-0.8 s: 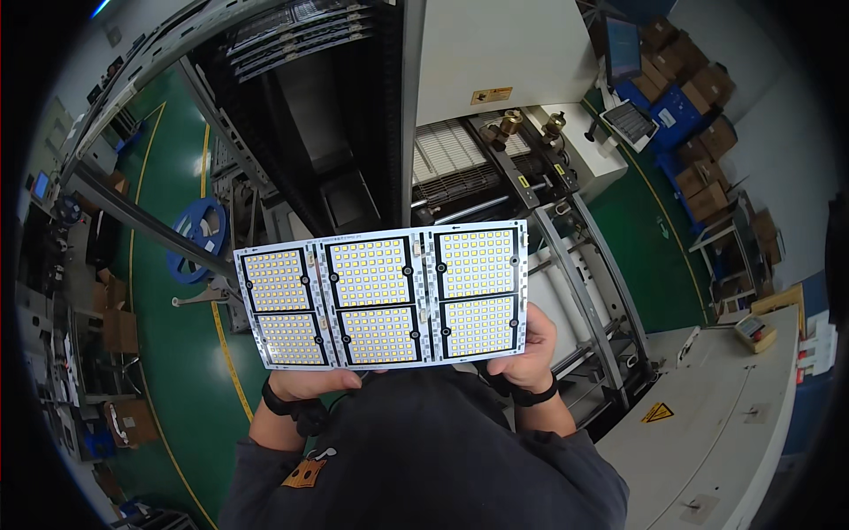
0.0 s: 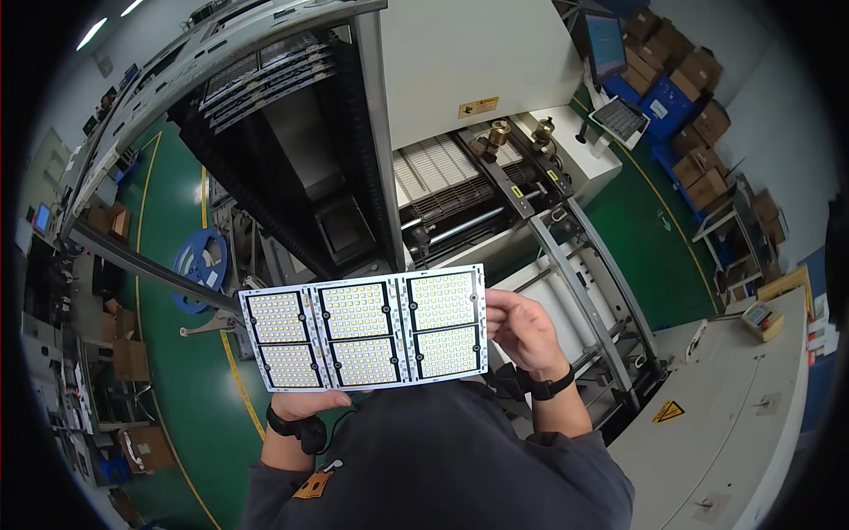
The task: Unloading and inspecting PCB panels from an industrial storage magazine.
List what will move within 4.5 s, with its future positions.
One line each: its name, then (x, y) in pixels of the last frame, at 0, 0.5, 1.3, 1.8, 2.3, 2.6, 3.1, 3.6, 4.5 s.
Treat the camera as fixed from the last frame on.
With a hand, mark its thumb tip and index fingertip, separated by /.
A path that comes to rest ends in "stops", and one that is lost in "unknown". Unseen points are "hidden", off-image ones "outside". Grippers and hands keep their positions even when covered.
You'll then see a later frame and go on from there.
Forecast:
white LED PCB panel: (363, 331) (377, 331) (471, 312) (459, 211) (439, 174) (445, 178) hidden hidden hidden
left hand: (347, 402)/(339, 330) (366, 394)/(360, 333) (440, 389)/(454, 333) (441, 396)/(460, 335) (397, 397)/(384, 343) (396, 390)/(377, 340) (394, 381)/(380, 331) (380, 384)/(381, 333) unknown
right hand: (519, 308)/(475, 290) (468, 382)/(467, 283) (529, 373)/(540, 300) (466, 255)/(493, 216) (438, 207)/(461, 179) (434, 198)/(456, 173) (446, 192)/(468, 171) (514, 206)/(463, 178) (324, 118)/(311, 84)

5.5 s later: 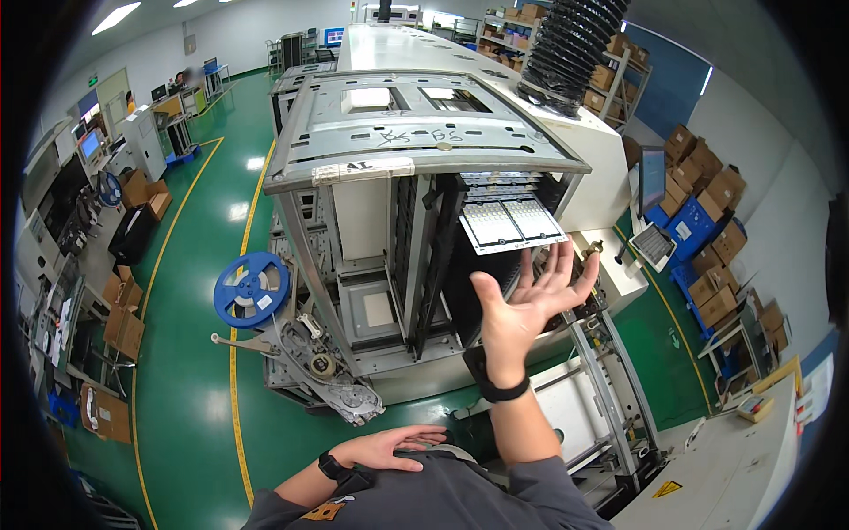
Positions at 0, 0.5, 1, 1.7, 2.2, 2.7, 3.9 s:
white LED PCB panel: (512, 223) (519, 224) (535, 253) (543, 368) (495, 392) (486, 360) (491, 364)
right hand: (487, 271)/(587, 251) (463, 224)/(593, 243) (515, 283)/(620, 308) (623, 508)/(678, 430) (623, 478)/(640, 367) (528, 487)/(487, 479) outside

